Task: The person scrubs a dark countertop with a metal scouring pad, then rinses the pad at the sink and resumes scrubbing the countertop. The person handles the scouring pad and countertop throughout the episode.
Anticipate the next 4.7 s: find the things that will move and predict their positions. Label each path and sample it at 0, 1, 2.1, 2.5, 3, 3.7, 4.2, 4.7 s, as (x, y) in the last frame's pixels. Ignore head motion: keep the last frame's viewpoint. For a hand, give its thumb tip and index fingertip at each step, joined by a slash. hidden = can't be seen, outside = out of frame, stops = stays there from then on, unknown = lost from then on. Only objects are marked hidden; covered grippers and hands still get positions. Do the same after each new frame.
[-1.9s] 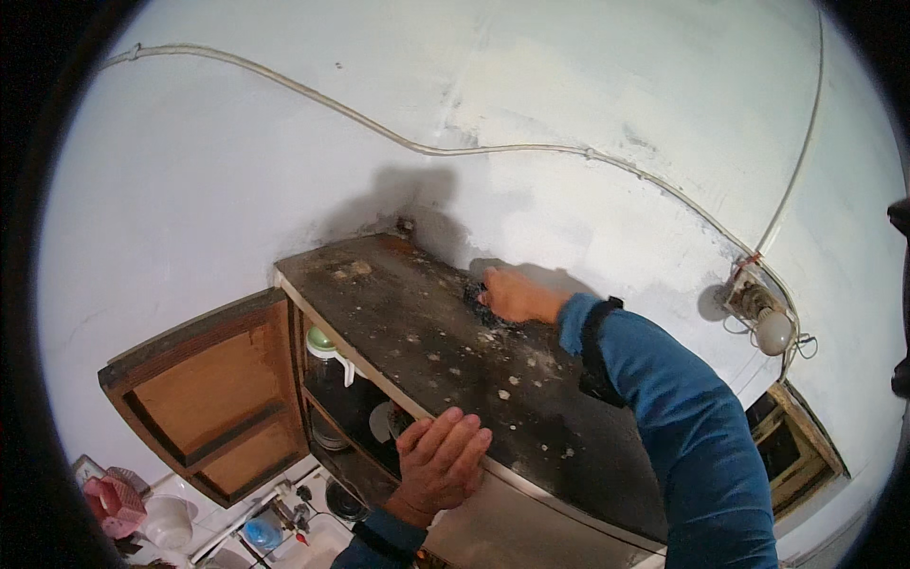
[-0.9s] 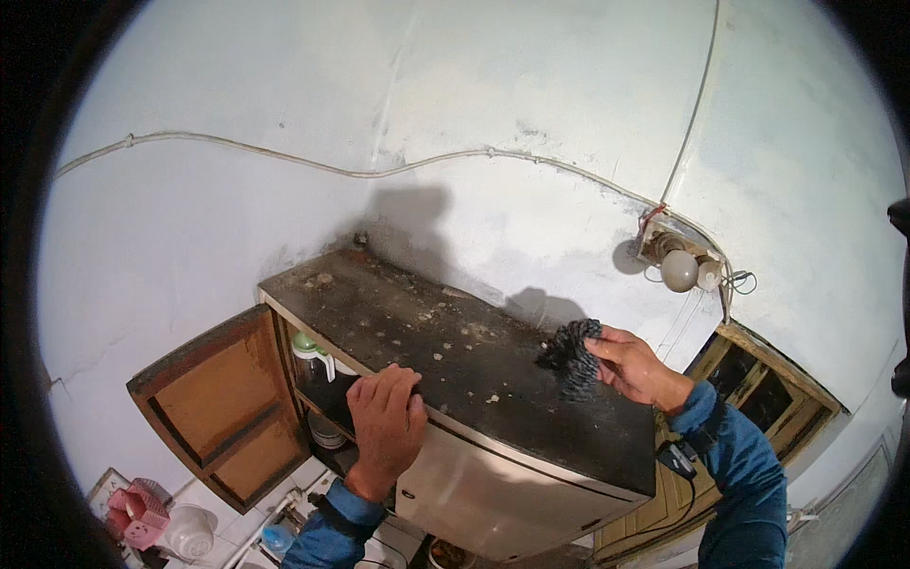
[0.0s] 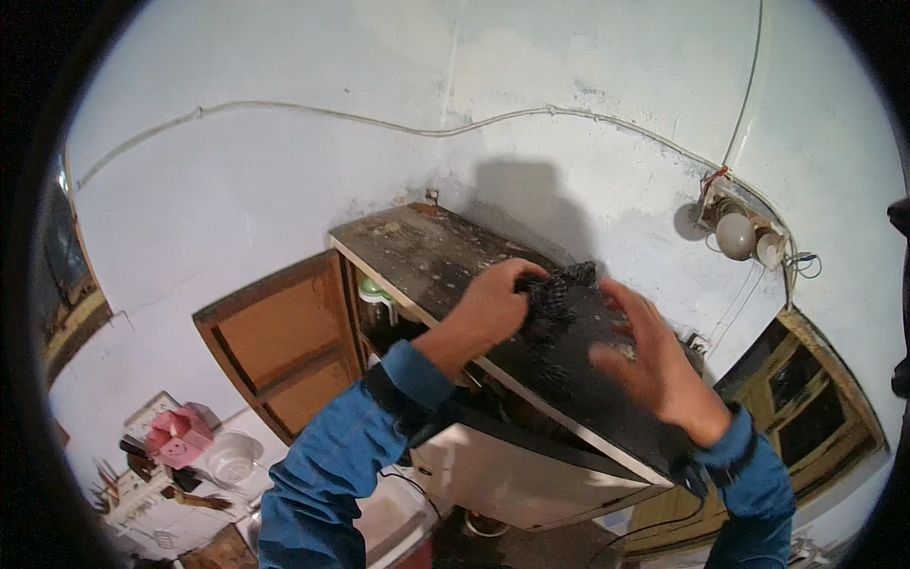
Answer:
dark checkered cleaning cloth: (555, 302) (410, 246) (418, 214) (420, 206) (413, 209) (415, 202) (423, 202) (425, 202)
left hand: (533, 299)/(537, 272) (421, 240)/(404, 218) (414, 214)/(422, 203) (399, 206)/(410, 197) (404, 200)/(422, 192) (402, 204)/(409, 194) (408, 188)/(421, 181) (411, 213)/(405, 207)
right hand: (602, 359)/(598, 307) (576, 471)/(567, 444) (576, 470)/(566, 451) (573, 472)/(564, 457) (573, 462)/(567, 450) (574, 471)/(566, 456) (563, 468)/(571, 456) (566, 472)/(570, 458)

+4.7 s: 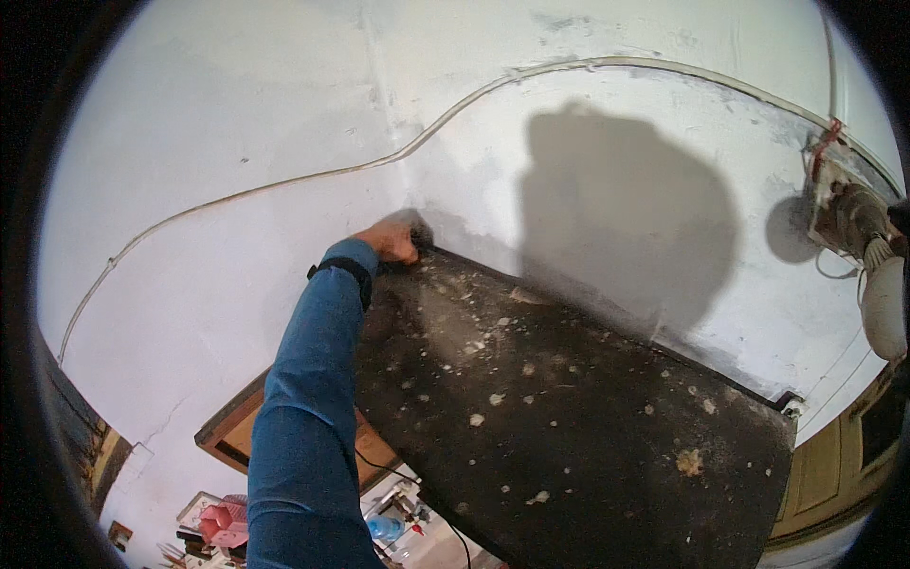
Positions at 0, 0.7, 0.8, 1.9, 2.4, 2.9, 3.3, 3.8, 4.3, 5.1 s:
dark checkered cleaning cloth: (421, 239) (425, 251) (425, 247) (417, 248) (429, 250) (505, 334) (536, 358) (597, 448) (453, 269) (544, 385)
left hand: (406, 257)/(398, 250) (407, 257)/(413, 248) (409, 256)/(412, 249) (399, 255)/(398, 258) (417, 245)/(425, 235) (489, 331)/(502, 303) (527, 350)/(525, 309) (581, 441)/(603, 412) (415, 273)/(427, 254) (535, 398)/(562, 349)
right hand: outside outside outside outside outside outside (751, 489)/(712, 425) (722, 494)/(683, 445) (685, 539)/(683, 459) (678, 552)/(680, 469)

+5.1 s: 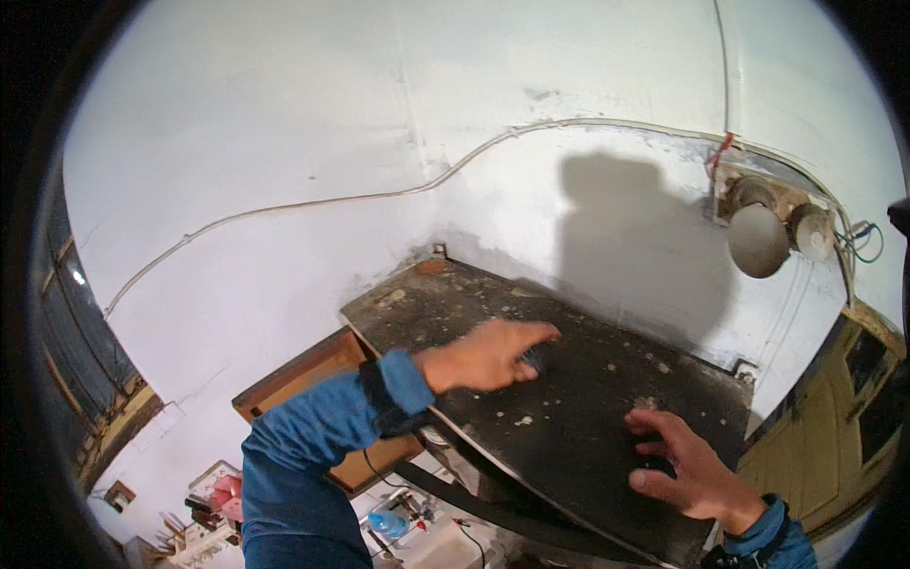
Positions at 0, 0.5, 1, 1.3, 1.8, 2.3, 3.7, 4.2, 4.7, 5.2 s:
dark checkered cleaning cloth: (535, 356) (437, 284) (424, 280) (435, 334) (438, 260) (394, 287) (418, 320) (415, 343) (374, 294) (466, 372)
left hand: (527, 366)/(549, 329) (430, 289)/(444, 270) (439, 285)/(446, 269) (433, 339)/(453, 314) (432, 268)/(444, 252) (390, 292)/(402, 278) (419, 329)/(429, 308) (410, 352)/(423, 327) (377, 299)/(379, 279) (468, 376)/(484, 349)
right hand: (636, 468)/(639, 410) (624, 491)/(631, 423) (630, 486)/(633, 418) (628, 493)/(630, 427) (632, 481)/(633, 427) (633, 480)/(633, 430) (620, 481)/(635, 439) (616, 493)/(635, 448) (627, 480)/(627, 441) (619, 490)/(626, 443)

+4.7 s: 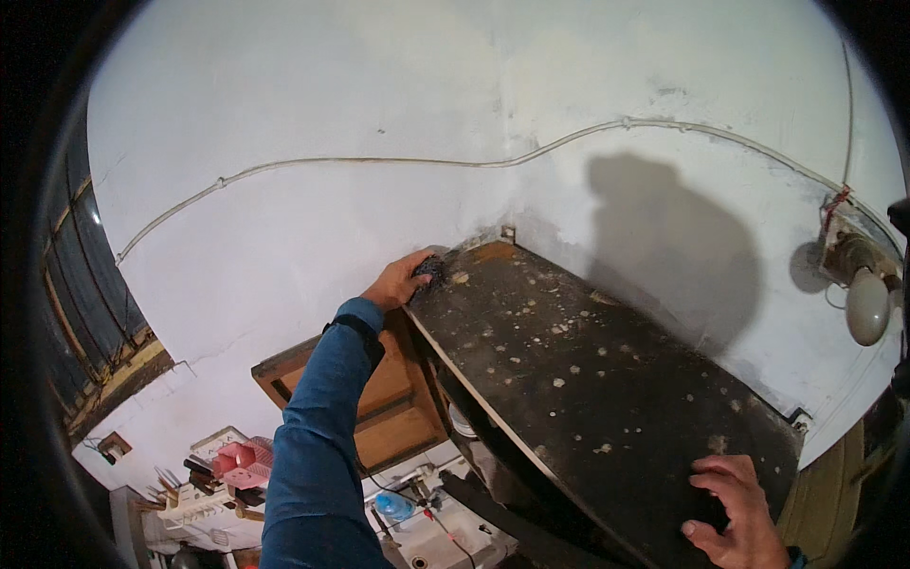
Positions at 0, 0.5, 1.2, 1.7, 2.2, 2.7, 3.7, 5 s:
dark checkered cleaning cloth: (429, 270) (535, 379) (545, 343) (589, 326) (650, 321) (681, 341) (625, 339) (573, 367)
left hand: (433, 277)/(438, 255) (539, 385)/(556, 355) (549, 360)/(550, 318) (597, 306)/(588, 300) (655, 244)/(643, 244) (687, 250)/(684, 262) (551, 232)/(552, 250) (516, 370)/(531, 335)
right hand: (690, 520)/(697, 480) (676, 528)/(691, 480) (676, 521)/(688, 473) (674, 516)/(686, 473) (690, 503)/(700, 448) (668, 400)/(670, 364) (706, 320)/(695, 309) (680, 479)/(684, 436)

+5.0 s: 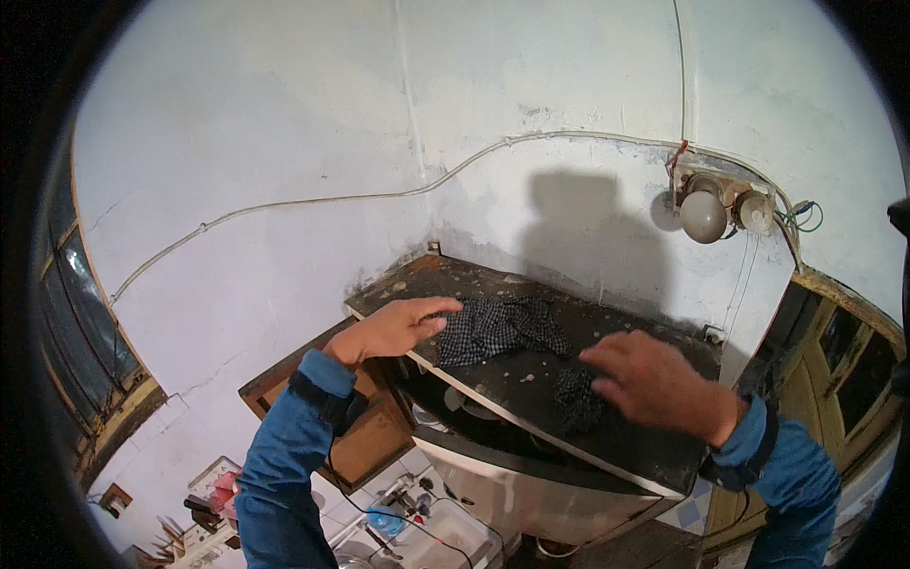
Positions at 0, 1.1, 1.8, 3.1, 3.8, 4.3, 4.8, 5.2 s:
dark checkered cleaning cloth: (495, 329) (535, 321) (511, 297) (459, 300) (443, 273) (445, 299) (440, 273) (438, 270)
left hand: (450, 337)/(459, 313) (534, 342)/(533, 323) (488, 302)/(478, 283) (447, 300)/(430, 287) (424, 270)/(428, 264) (442, 294)/(440, 290) (435, 274)/(427, 262) (422, 276)/(421, 266)
right hand: (598, 390)/(590, 356) (657, 426)/(656, 419) (667, 431)/(659, 406) (674, 421)/(663, 411) (678, 416)/(664, 403) (680, 417)/(667, 406) (680, 420)/(668, 410) (679, 418)/(667, 400)

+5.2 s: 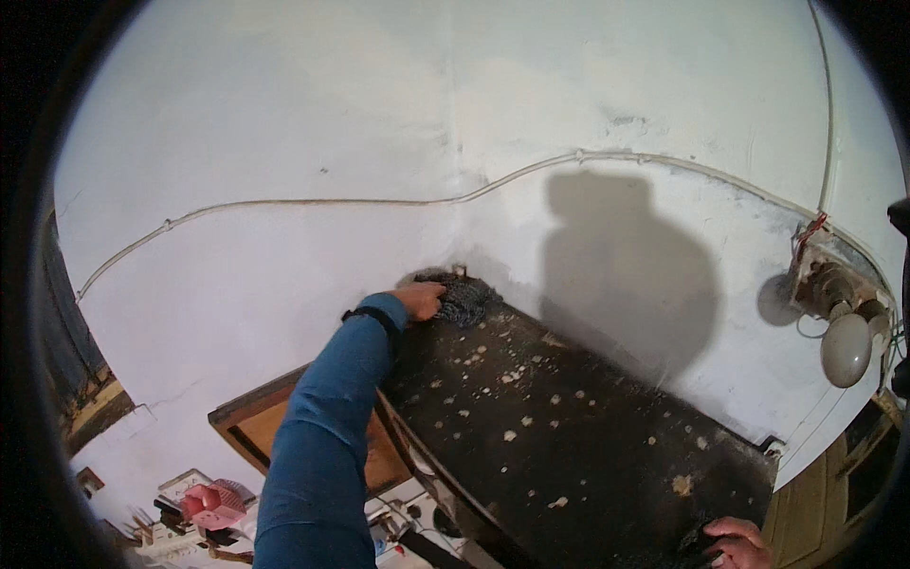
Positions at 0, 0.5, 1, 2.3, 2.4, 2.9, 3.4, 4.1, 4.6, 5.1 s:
dark checkered cleaning cloth: (461, 299) (390, 329) (434, 312) (537, 436) (514, 414) (425, 323) (389, 330) (506, 376) (522, 388) (586, 481)
dark mesh scouring pad: (685, 548) (685, 548) (685, 548) (620, 491) (615, 490) (615, 490) (615, 490) (615, 490) (615, 490) (629, 492)
left hand: (440, 305)/(440, 290) (381, 343)/(370, 323) (428, 313)/(430, 310) (508, 465)/(527, 426) (478, 419)/(485, 383) (424, 349)/(429, 328) (368, 339)/(364, 321) (463, 341)/(474, 334) (515, 419)/(502, 371) (562, 486)/(589, 462)
right hand: (720, 557)/(713, 535) (720, 554)/(713, 541) (721, 555)/(712, 536) (638, 505)/(639, 481) (632, 561)/(632, 511) outside/(631, 526) outside/(635, 522) outside/(625, 508) outside/(619, 505) (647, 522)/(642, 460)

